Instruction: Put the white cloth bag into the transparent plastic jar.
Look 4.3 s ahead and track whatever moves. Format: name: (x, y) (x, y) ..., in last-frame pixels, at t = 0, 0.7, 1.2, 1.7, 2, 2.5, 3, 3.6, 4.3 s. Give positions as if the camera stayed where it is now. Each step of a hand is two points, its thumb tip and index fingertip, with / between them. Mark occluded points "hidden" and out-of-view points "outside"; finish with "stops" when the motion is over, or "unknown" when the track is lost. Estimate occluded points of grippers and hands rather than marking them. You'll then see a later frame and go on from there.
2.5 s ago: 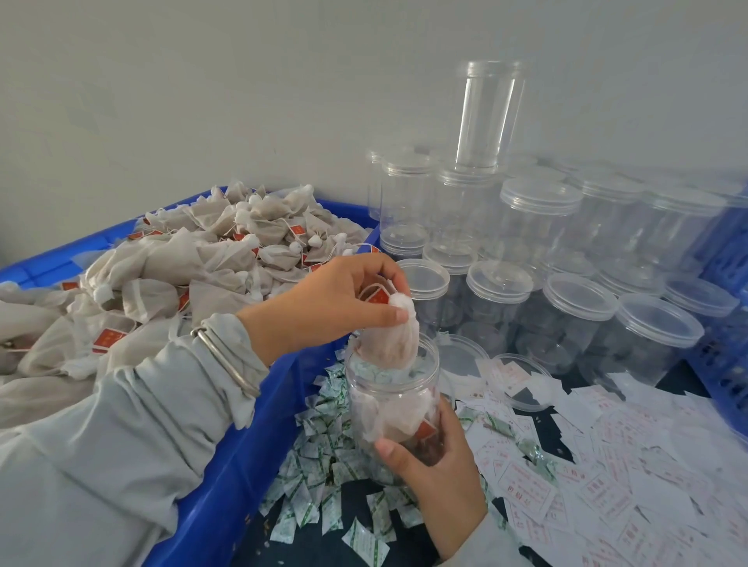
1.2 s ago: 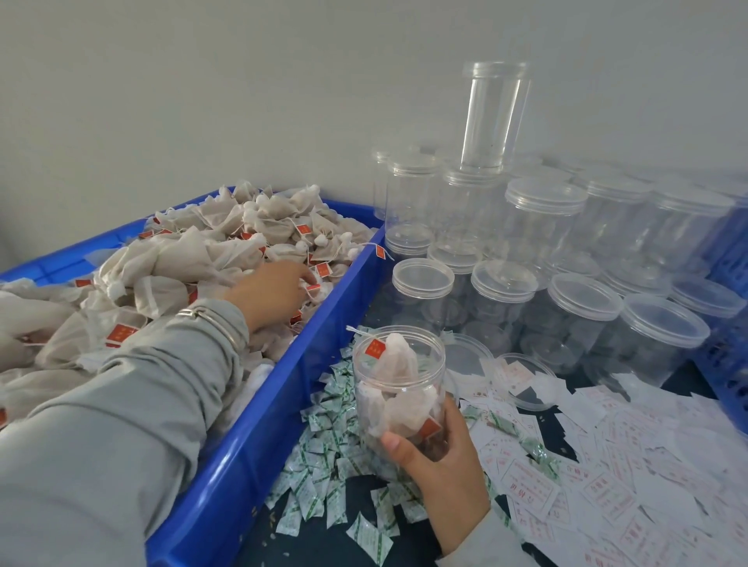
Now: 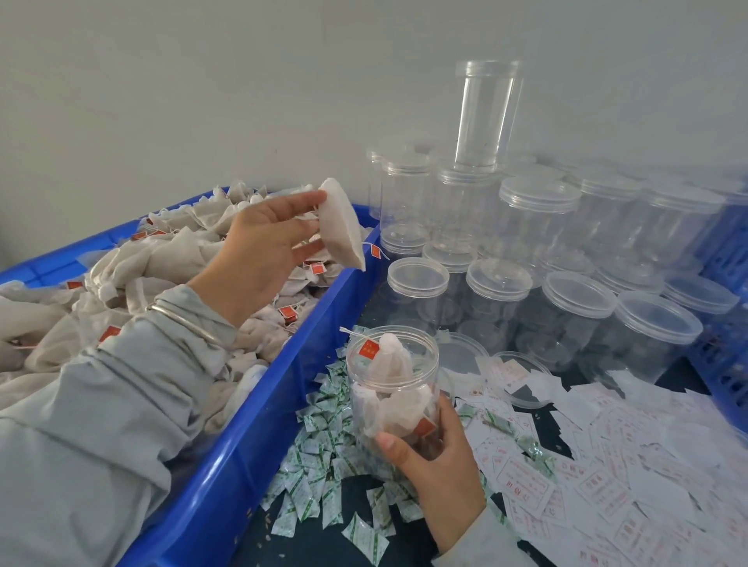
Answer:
transparent plastic jar: (394, 395) (395, 405) (410, 396) (446, 379) (472, 375) (464, 378) (455, 380) (454, 380) (432, 379)
white cloth bag with red tag: (389, 362) (379, 367) (407, 359) (440, 349) (469, 343) (463, 345) (454, 348) (451, 346) (430, 344)
white cloth bag with red tag: (341, 224) (412, 357) (416, 403) (451, 384) (474, 379) (468, 382) (460, 384) (458, 384) (448, 390)
left hand: (313, 227)/(326, 200) (400, 334)/(419, 326) (449, 329)/(423, 406) (420, 281)/(423, 292) (366, 367)/(378, 384) (356, 388)/(364, 386) (363, 423)/(368, 410) (375, 286)/(410, 275) (453, 419)/(461, 310)
right hand: (371, 456)/(410, 376) (367, 452)/(408, 381) (367, 448)/(425, 374) (408, 425)/(474, 373) (435, 412)/(500, 368) (433, 416)/(493, 366) (426, 414)/(489, 370) (425, 416)/(485, 366) (396, 426)/(435, 361)

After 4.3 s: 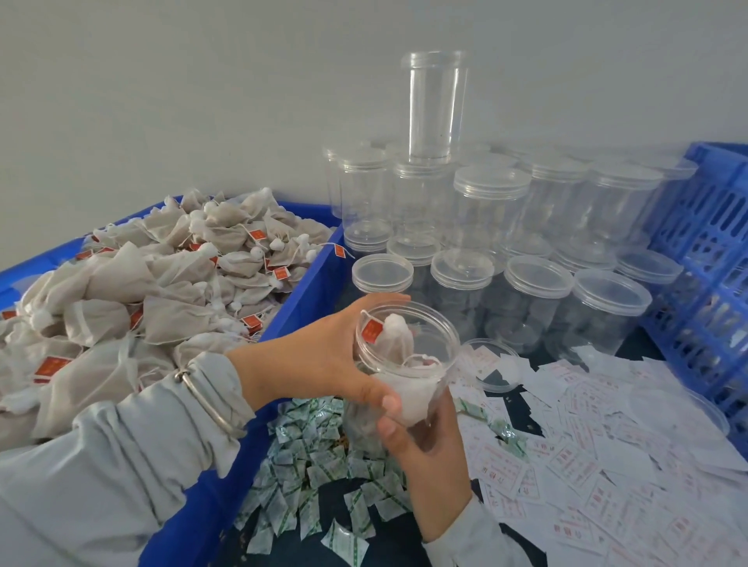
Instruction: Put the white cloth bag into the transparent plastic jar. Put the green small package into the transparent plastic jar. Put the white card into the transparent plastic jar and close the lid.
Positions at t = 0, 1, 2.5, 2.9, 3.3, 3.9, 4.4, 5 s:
transparent plastic jar: (397, 376) (386, 345) (406, 349) (404, 330) (510, 286) outside outside hidden
white cloth bag with red tag: (393, 341) (373, 315) (399, 341) (394, 319) (509, 234) outside outside hidden
white cloth bag with red tag: (414, 386) (402, 343) hidden hidden (518, 313) outside outside hidden
small green packet: hidden hidden hidden hidden (497, 274) outside hidden hidden
white printed card: hidden (495, 461) (421, 351) hidden hidden hidden hidden hidden
left hand: (414, 416)/(422, 304) (419, 361)/(392, 283) (426, 404)/(427, 314) (416, 378)/(419, 298) (448, 342)/(427, 247) outside outside outside
right hand: (362, 428)/(403, 356) (466, 464)/(474, 432) (404, 363)/(391, 381) (385, 356)/(389, 372) (519, 253)/(525, 283) outside outside outside

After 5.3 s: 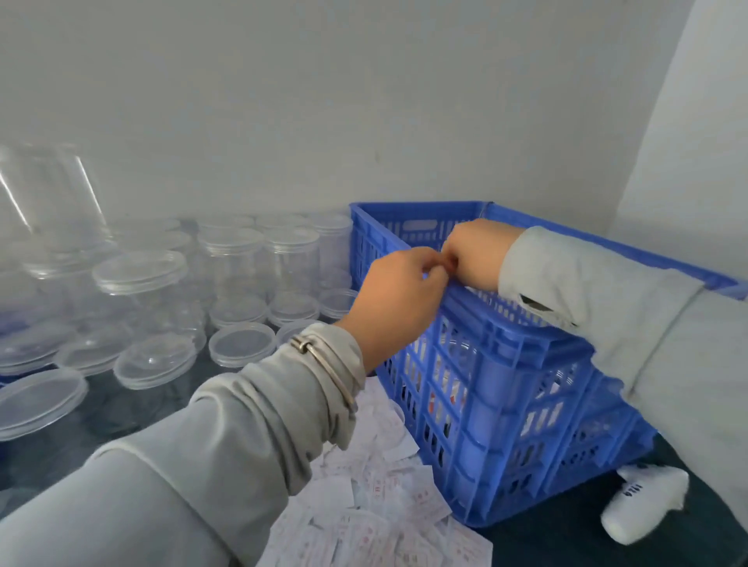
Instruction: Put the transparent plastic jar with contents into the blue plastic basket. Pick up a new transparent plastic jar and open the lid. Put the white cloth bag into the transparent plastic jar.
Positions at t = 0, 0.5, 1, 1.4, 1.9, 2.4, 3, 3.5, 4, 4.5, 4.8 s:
transparent plastic jar: (303, 347) (305, 368) (318, 340) (70, 487) (136, 470) (161, 474) (218, 431) (206, 440) (89, 531) outside outside
clear plastic lid: (298, 332) (298, 337) (311, 305) (14, 473) (45, 474) (44, 517) (32, 480) (94, 483) hidden hidden hidden
left hand: (434, 266)/(455, 277) (72, 398)/(93, 402) (16, 488)/(25, 485) outside/(12, 390) (36, 482)/(42, 456) (39, 470)/(69, 513) outside/(46, 488) (0, 511)/(35, 494) outside outside outside
right hand: (464, 267)/(468, 281) (286, 346)/(308, 314) (265, 336)/(340, 283) outside/(14, 392) (64, 526)/(90, 425) (102, 512)/(101, 447) (147, 491)/(209, 395) (116, 507)/(200, 401) outside/(108, 438) outside outside

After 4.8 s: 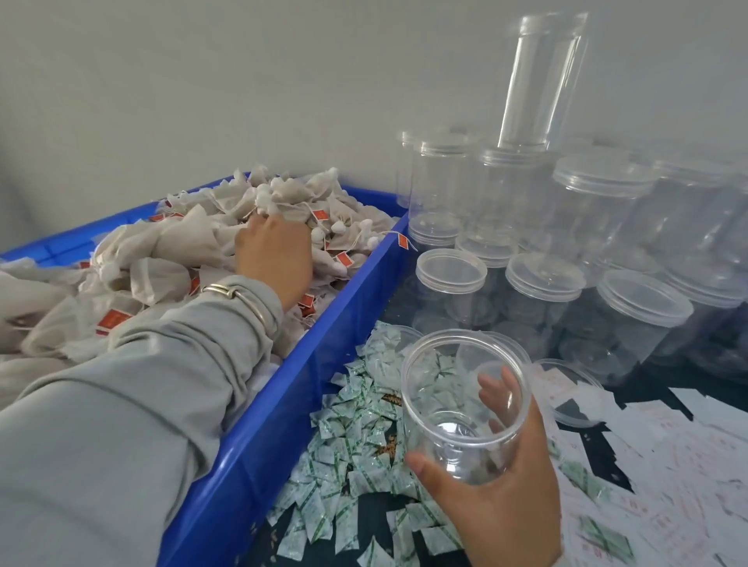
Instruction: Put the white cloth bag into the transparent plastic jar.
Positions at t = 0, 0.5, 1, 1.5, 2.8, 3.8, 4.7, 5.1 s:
transparent plastic jar: (463, 409) (464, 410) (468, 416) (467, 406) (442, 414) (446, 415) (438, 419) (451, 426)
white cloth bag with red tag: hidden (403, 219) (473, 380) (459, 436) (434, 442) (433, 458) (432, 464) (445, 461)
white cloth bag with red tag: hidden hidden hidden hidden (420, 277) (447, 421) (436, 422) (436, 425)
white cloth bag with red tag: hidden hidden hidden hidden hidden hidden (426, 290) (473, 384)
left hand: (287, 240)/(290, 240) (378, 202)/(396, 196) (484, 328)/(509, 340) (451, 289)/(466, 288) (404, 247)/(416, 214) (284, 243)/(297, 222) (418, 290)/(454, 227) (459, 370)/(463, 367)
right hand: (399, 495)/(475, 372) (394, 474)/(482, 371) (400, 466)/(473, 361) (403, 477)/(495, 370) (376, 502)/(454, 369) (375, 501)/(456, 399) (374, 518)/(443, 397) (392, 488)/(469, 377)

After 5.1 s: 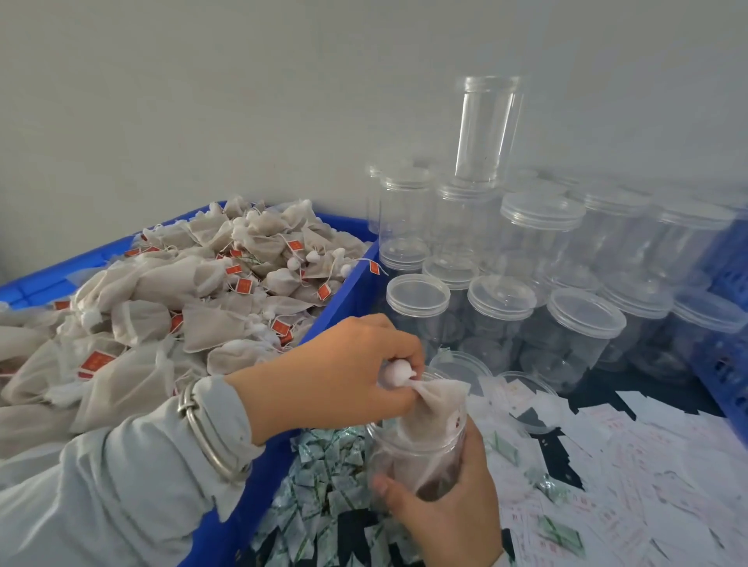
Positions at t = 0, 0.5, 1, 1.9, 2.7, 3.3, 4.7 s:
transparent plastic jar: (416, 444) (410, 440) (404, 444) (404, 445) (411, 452) (422, 440) (392, 358)
white cloth bag with red tag: (403, 444) (389, 424) (381, 428) (379, 426) (387, 430) hidden hidden
white cloth bag with red tag: (432, 406) (423, 445) (419, 447) (416, 446) (421, 461) (417, 464) hidden
white cloth bag with red tag: hidden hidden hidden (292, 301) (430, 412) (434, 432) (397, 331)
left hand: (420, 393)/(423, 391) (388, 346)/(387, 342) (264, 324)/(262, 331) (288, 242)/(306, 249) (426, 346)/(446, 362) (449, 415)/(458, 392) (427, 357)/(366, 272)
right hand: (366, 506)/(430, 399) (354, 527)/(426, 400) (353, 531)/(424, 415) (360, 536)/(413, 408) (364, 508)/(411, 400) (369, 497)/(440, 392) (416, 454)/(410, 454)

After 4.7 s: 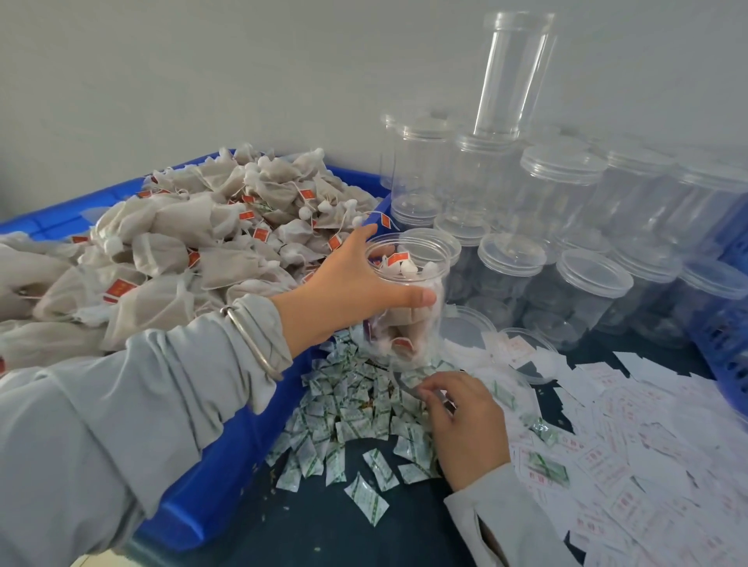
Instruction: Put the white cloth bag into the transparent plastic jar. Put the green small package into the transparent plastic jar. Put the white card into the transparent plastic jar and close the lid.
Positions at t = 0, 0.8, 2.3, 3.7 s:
transparent plastic jar: (403, 302) (425, 312) (427, 328) (441, 348)
white cloth bag with red tag: (409, 276) (430, 304) (437, 304) (443, 333)
small green packet: (437, 397) (497, 283) hidden hidden
white printed card: hidden hidden (573, 404) (460, 331)
left hand: (439, 298)/(380, 219) (450, 344)/(429, 248) (471, 337)/(432, 257) (465, 394)/(466, 294)
right hand: (419, 394)/(414, 393) (505, 285)/(512, 268) (563, 416)/(580, 393) (459, 334)/(432, 296)

